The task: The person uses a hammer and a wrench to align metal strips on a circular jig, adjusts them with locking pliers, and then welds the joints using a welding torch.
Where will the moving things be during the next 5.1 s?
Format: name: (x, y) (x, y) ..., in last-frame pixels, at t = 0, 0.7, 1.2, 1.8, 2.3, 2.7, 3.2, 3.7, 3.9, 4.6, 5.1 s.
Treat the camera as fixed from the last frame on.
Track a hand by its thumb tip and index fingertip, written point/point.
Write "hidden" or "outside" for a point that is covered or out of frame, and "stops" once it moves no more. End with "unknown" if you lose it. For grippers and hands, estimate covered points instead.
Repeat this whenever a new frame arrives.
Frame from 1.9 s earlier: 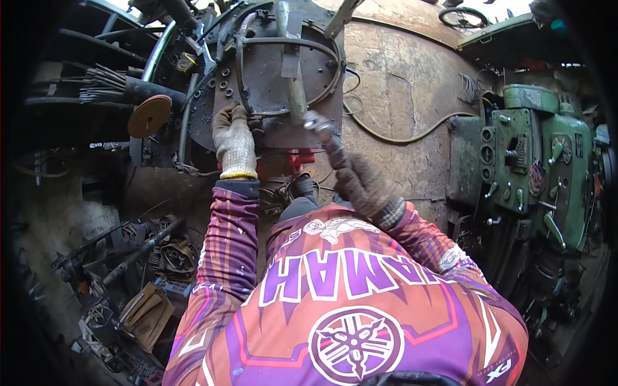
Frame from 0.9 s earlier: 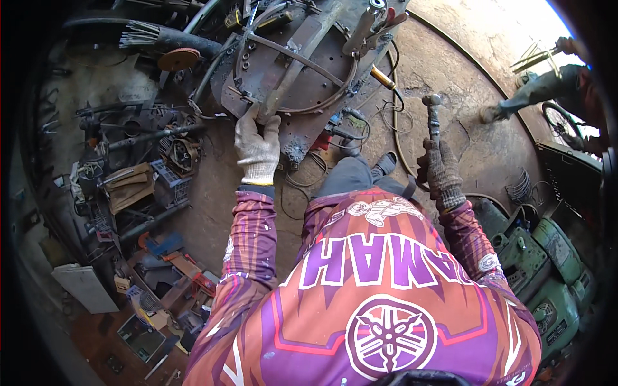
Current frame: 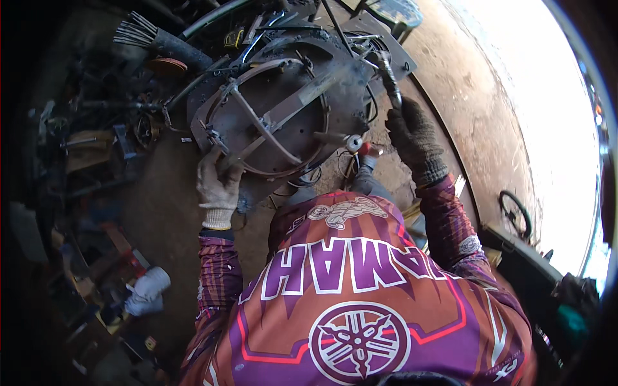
ball-peen hammer: (390, 82) hidden hidden hidden hidden hidden (310, 28) stops
flat steel bar: (288, 111) (282, 110) (273, 124) (279, 120) (275, 122) (275, 122) (278, 123) (282, 117) (284, 116) (262, 136) (269, 131)
left hand: (243, 166)/(217, 150) (244, 187)/(217, 187) (234, 175)/(211, 166) (234, 178)/(211, 166) (278, 185)/(276, 170) (280, 185)/(278, 172) (211, 159)/(205, 153) (223, 151)/(212, 143) (240, 154)/(230, 135) (232, 181)/(214, 175) (193, 160)/(187, 151)
right hand: (392, 110)/(393, 102) (294, 45)/(279, 33) (331, 76)/(316, 52) (346, 78)/(342, 55) (408, 84)/(409, 73) (396, 91)/(396, 82) (398, 92)/(397, 84) (398, 101)/(399, 92) (376, 79)/(376, 58) (297, 126)/(268, 111) (293, 124)/(266, 99)

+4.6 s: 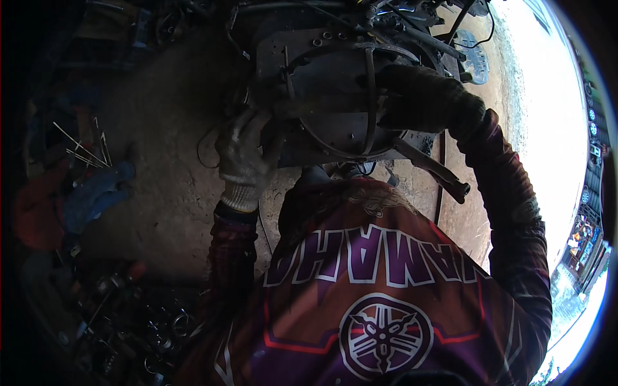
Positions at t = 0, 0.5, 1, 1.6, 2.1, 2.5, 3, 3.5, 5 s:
flat steel bar: (338, 103) (349, 104) (362, 108) stops
left hand: (281, 129)/(267, 113) (254, 82)/(253, 68) (328, 30)/(330, 23) (497, 36)/outside unknown
right hand: (387, 121)/(368, 89) (389, 119)/(377, 78) (481, 166)/(493, 145) (579, 195)/(549, 115) (400, 21)/outside (460, 32)/(450, 17) (343, 31)/(338, 26) (352, 28)/(340, 29) (336, 38)/(336, 34)

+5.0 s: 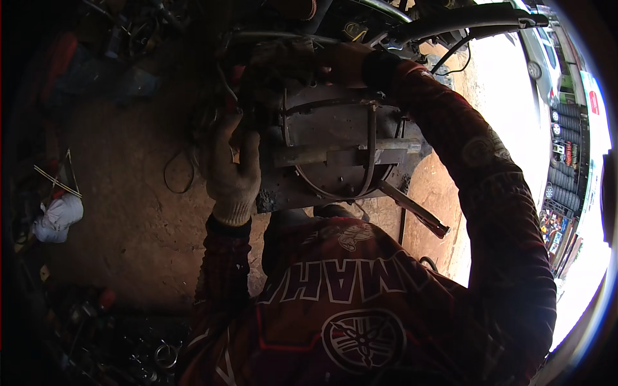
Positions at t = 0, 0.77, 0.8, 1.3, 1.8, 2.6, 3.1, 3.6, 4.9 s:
round metal rod frame: (350, 147) (348, 138) (349, 142) (334, 139) (338, 130) (334, 136) (338, 139) stops
flat steel bar: (348, 152) (358, 141) (358, 140) (346, 138) (350, 133) (349, 151) (353, 151) stops
left hand: (252, 134)/(239, 115) (325, 159)/(296, 147) (325, 158)/(294, 148) (317, 155)/(287, 148) (316, 154)/(285, 143) (314, 169)/(281, 158) (318, 165)/(283, 155) (323, 163)/(288, 151) (327, 161)/(292, 146)
right hand: (327, 76)/(327, 72) (421, 87)/(412, 71) (422, 95)/(412, 79) (373, 132)/(361, 116) (403, 101)/(390, 90) (336, 136)/(312, 140) (340, 133)/(312, 140) (335, 138)/(313, 142) (357, 147)/(338, 149)

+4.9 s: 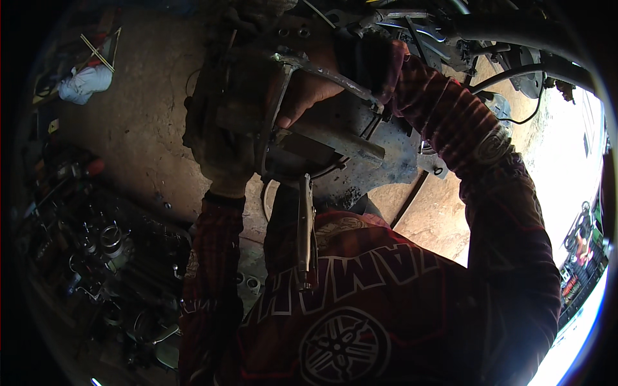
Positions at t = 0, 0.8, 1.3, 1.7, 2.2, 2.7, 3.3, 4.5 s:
steel hex nut: (283, 33) (283, 33) hidden hidden hidden hidden (284, 130) (289, 128)
right hand: (299, 121)/(279, 114) (302, 122)/(283, 114) (310, 46)/(297, 31) (314, 39)/(309, 32) (297, 30)/(286, 22) (316, 46)/(306, 35) (310, 119)/(284, 101) (302, 139)/(267, 123)

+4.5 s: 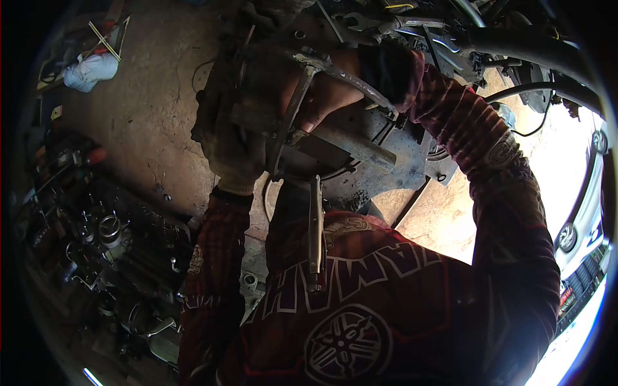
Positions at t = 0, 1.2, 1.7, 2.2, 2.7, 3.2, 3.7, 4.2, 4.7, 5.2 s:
open-end wrench: (377, 23) (377, 23) (377, 23) (377, 23) (377, 23) (377, 23) (376, 24) outside outside (344, 70)
right hand: (311, 141)/(276, 122) (294, 134)/(268, 118) (309, 138)/(276, 116) (305, 142)/(269, 119) (309, 134)/(274, 113) (306, 135)/(276, 119) (372, 28)/(369, 16) (364, 8)/outside unknown

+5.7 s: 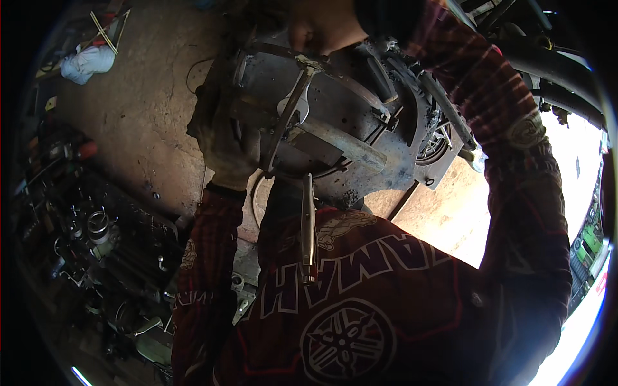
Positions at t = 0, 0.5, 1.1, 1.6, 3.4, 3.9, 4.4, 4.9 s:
open-end wrench: (301, 82) (310, 86) (308, 81) (289, 85) (296, 78) (311, 86) (329, 78) (290, 86)
right hand: (300, 60)/(297, 57) (327, 63)/(313, 54) (328, 58)/(322, 55) (290, 43)/(285, 38) (298, 48)/(299, 45) (319, 61)/(313, 46) (346, 64)/(346, 57) (283, 52)/(285, 47)

